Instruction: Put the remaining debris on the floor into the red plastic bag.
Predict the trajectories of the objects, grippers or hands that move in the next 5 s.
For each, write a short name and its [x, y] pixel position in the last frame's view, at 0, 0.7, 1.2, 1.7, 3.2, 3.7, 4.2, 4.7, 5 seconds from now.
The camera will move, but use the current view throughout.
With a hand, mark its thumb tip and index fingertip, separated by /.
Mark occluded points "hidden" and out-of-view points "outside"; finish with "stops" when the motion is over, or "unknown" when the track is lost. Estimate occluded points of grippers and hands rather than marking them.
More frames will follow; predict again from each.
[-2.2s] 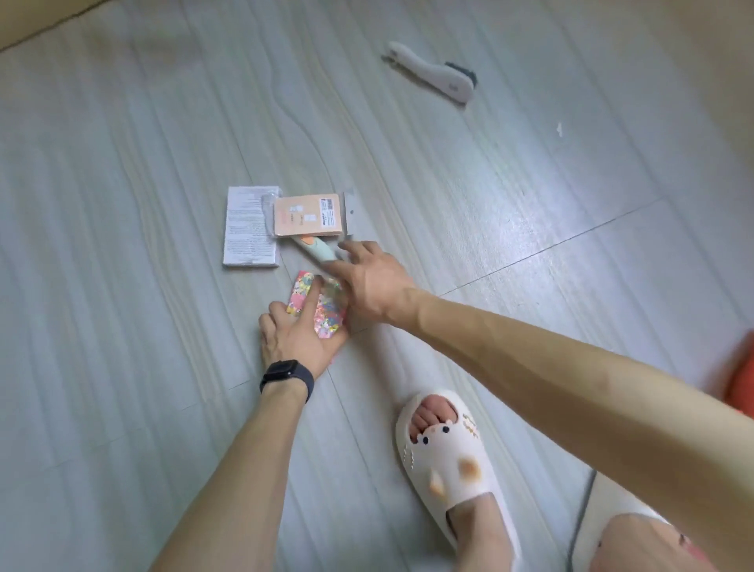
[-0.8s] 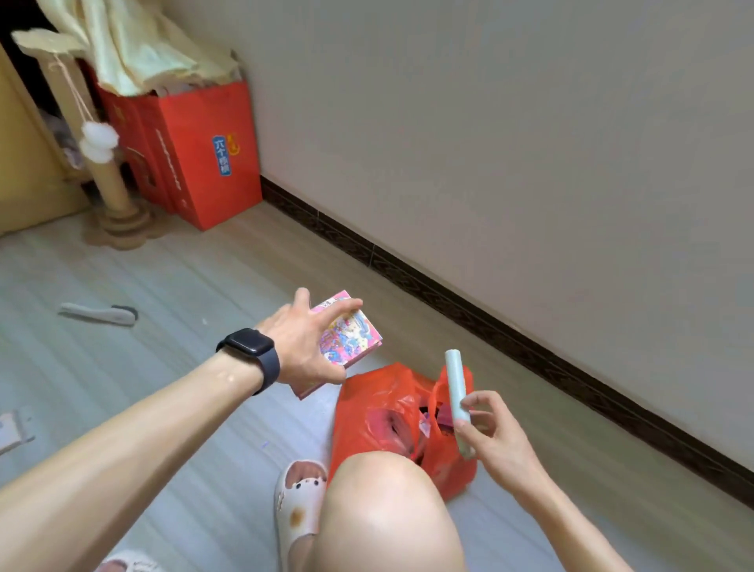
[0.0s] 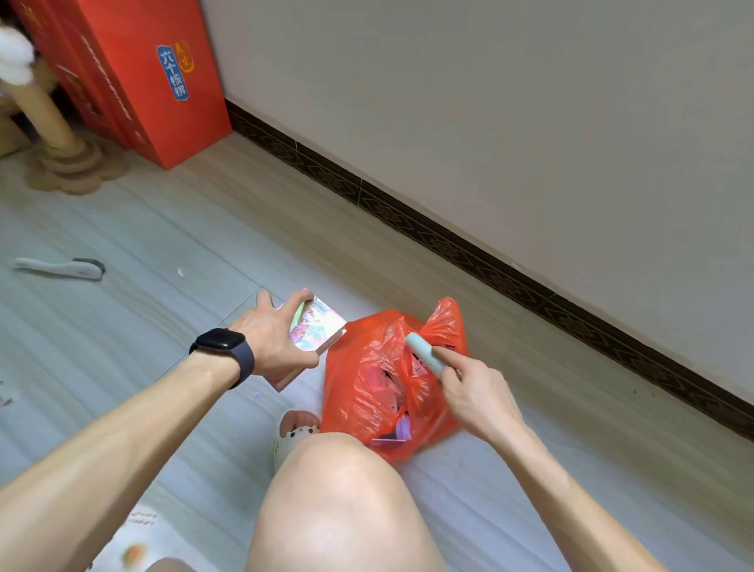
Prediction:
colorful pink cartoon box: [306, 334] [398, 324] [357, 330] [441, 339] [369, 395] stops
pale mint stick with orange button: [429, 356] [550, 360] hidden hidden hidden hidden hidden hidden hidden
red plastic bag: [391, 380] [420, 375] [412, 377] [393, 395] [408, 373] [420, 384] [412, 364] stops
left hand: [315, 354]/[312, 293] [406, 346]/[398, 288] [368, 350]/[353, 299] [438, 371]/[447, 301] [353, 350]/[354, 352] [338, 369]/[374, 330] [219, 282]/[233, 234] outside outside
right hand: [449, 368]/[428, 346] [576, 381]/[554, 352] [432, 358]/[441, 364] [446, 321]/[434, 334] [408, 363]/[417, 366] [485, 426]/[462, 348] [296, 307]/[287, 261] [132, 385]/[105, 361] [116, 434]/[87, 414]

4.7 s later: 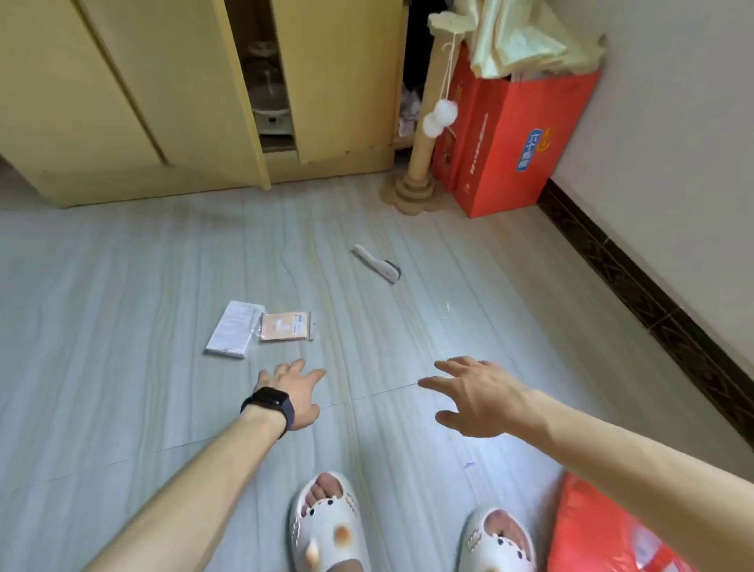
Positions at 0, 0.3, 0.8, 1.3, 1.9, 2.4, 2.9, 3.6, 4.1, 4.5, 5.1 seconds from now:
white printed box: [234, 329] [234, 329] [278, 316] [345, 376] [503, 334] outside outside outside hidden hidden hidden
peach packet in clear wrapper: [285, 326] [285, 326] [285, 326] [380, 397] [681, 400] outside outside stops
white cleaning brush: [377, 264] [377, 264] [377, 264] [377, 264] [377, 264] [377, 264] [377, 264] [377, 264] [377, 264] [377, 264] [370, 309]
red plastic bag: [607, 531] [607, 531] [607, 531] [607, 531] [607, 531] [607, 531] [607, 531] outside outside stops
left hand: [315, 403]/[323, 364] [285, 403]/[290, 361] [301, 340]/[300, 318] [343, 404]/[369, 384] [487, 368]/[518, 324] [708, 545]/outside outside [595, 485]/[634, 475] [420, 377]/[433, 357] [383, 353]/[399, 331] [394, 305]/[405, 295]
right hand: [434, 408]/[417, 371] [368, 418]/[355, 385] [332, 401]/[341, 363] [393, 409]/[382, 380] [631, 367]/[631, 379] outside outside outside/[712, 549] [505, 408]/[501, 380] [439, 393]/[449, 357] [440, 388]/[450, 358]

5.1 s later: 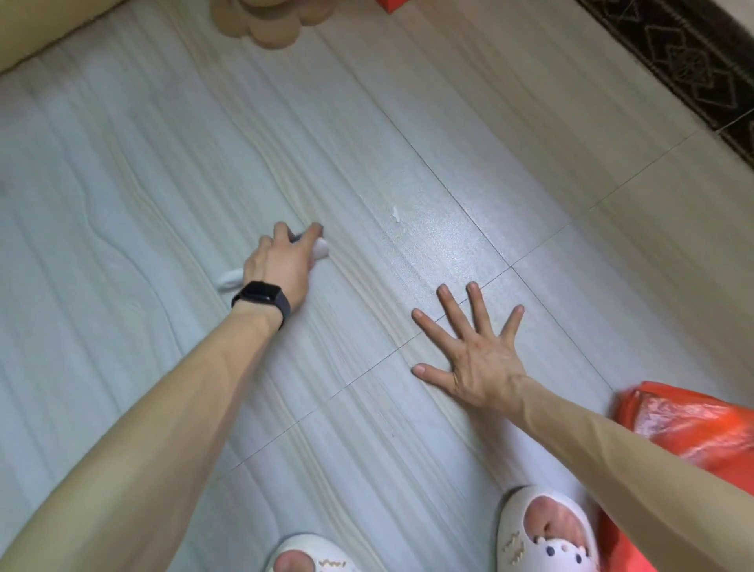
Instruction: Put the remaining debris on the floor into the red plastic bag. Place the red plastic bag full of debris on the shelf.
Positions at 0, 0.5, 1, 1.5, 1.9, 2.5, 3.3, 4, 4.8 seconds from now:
white printed box: hidden outside outside outside outside outside outside [379, 450] [379, 245]
white cleaning brush: [276, 264] [426, 349] outside outside outside hidden hidden hidden hidden
red plastic bag: [683, 460] [683, 460] [674, 456] [634, 423] [666, 431] [660, 403] [491, 322] [416, 339] [396, 324]
left hand: [305, 253]/[316, 228] [423, 308]/[386, 288] outside [721, 537]/[707, 508] outside outside outside [351, 453]/[399, 479] [216, 127]/[238, 188]
right hand: [415, 365]/[418, 309] [439, 324]/[410, 359] outside outside outside outside unknown

